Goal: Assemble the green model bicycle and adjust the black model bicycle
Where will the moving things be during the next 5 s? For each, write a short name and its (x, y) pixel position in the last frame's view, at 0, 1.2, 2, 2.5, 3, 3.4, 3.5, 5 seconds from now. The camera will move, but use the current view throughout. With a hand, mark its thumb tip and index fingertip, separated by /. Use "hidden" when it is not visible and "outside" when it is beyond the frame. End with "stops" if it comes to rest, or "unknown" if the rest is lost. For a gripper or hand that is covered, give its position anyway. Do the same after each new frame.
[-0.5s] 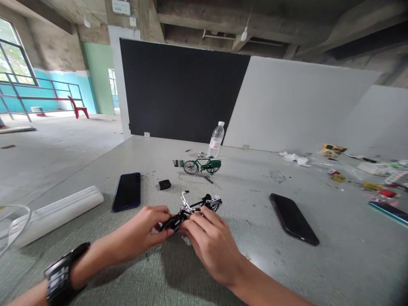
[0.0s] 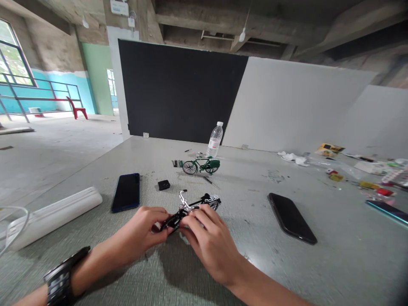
left hand: (172, 226)/(165, 238) (170, 228)/(166, 239) (169, 230)/(166, 239) (168, 228)/(168, 238) (170, 228)/(167, 237) (171, 227)/(166, 237) (171, 226)/(165, 238) (167, 231)/(175, 215)
right hand: (184, 223)/(183, 228) (180, 283)/(176, 227) (183, 286)/(178, 227) (183, 292)/(174, 228) (187, 256)/(183, 226) (186, 256)/(184, 223) (186, 256)/(184, 225) (186, 257)/(183, 226)

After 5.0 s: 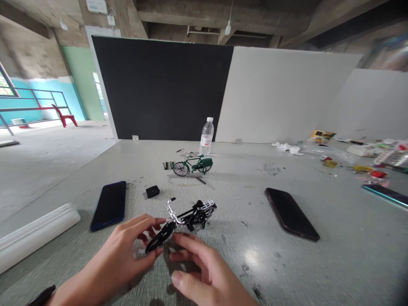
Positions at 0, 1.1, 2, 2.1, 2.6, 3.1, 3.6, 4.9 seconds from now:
left hand: (156, 244)/(165, 224) (158, 239)/(166, 230) (159, 239)/(166, 228) (159, 239)/(166, 228) (160, 238)/(168, 227) (163, 240)/(167, 232) (163, 238)/(168, 233) (154, 243)/(166, 223)
right hand: (176, 276)/(174, 236) (175, 281)/(171, 234) (174, 286)/(170, 236) (173, 286)/(171, 236) (173, 287)/(171, 237) (172, 288)/(169, 237) (171, 291)/(168, 237) (171, 289)/(169, 250)

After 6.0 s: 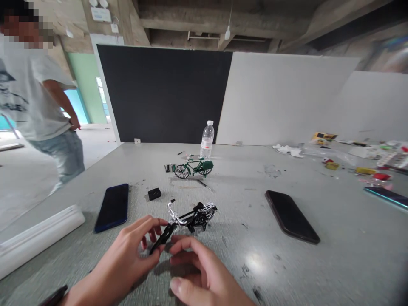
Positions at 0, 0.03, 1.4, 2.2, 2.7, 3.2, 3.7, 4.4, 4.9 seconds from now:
left hand: (158, 243)/(167, 227) (158, 243)/(167, 227) (159, 244)/(166, 229) (160, 247)/(166, 226) (147, 224)/(131, 243) (146, 215)/(145, 224) (173, 235)/(168, 218) (166, 226)/(165, 213) (166, 221)/(164, 207)
right hand: (175, 287)/(171, 253) (175, 287)/(171, 254) (173, 287)/(172, 240) (174, 286)/(178, 257) (174, 298)/(214, 297) (221, 202)/(228, 215) (205, 212)/(206, 194) (203, 212)/(200, 198) (201, 213)/(202, 212)

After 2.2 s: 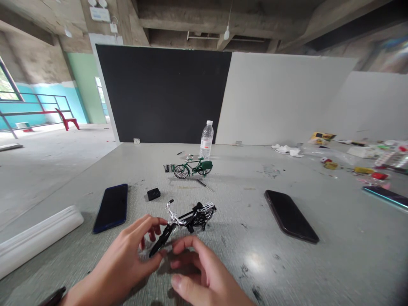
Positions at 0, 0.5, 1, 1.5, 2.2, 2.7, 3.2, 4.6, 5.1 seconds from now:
black model bicycle: (184, 223) (184, 223) (184, 223) (184, 223) (184, 220) (182, 218) (191, 193) stops
left hand: (159, 247)/(165, 226) (146, 224)/(130, 243) (145, 216)/(144, 225) (173, 236)/(167, 219) (165, 226)/(164, 213) (165, 221)/(163, 208) (177, 197)/(175, 185) (128, 187)/(117, 183) (132, 193)/(117, 191)
right hand: (173, 286)/(177, 257) (173, 298)/(213, 297) (220, 202)/(227, 215) (204, 212)/(205, 194) (202, 212)/(199, 198) (201, 213)/(201, 212) (204, 190)/(206, 191) (232, 176)/(226, 170) (231, 176)/(226, 172)

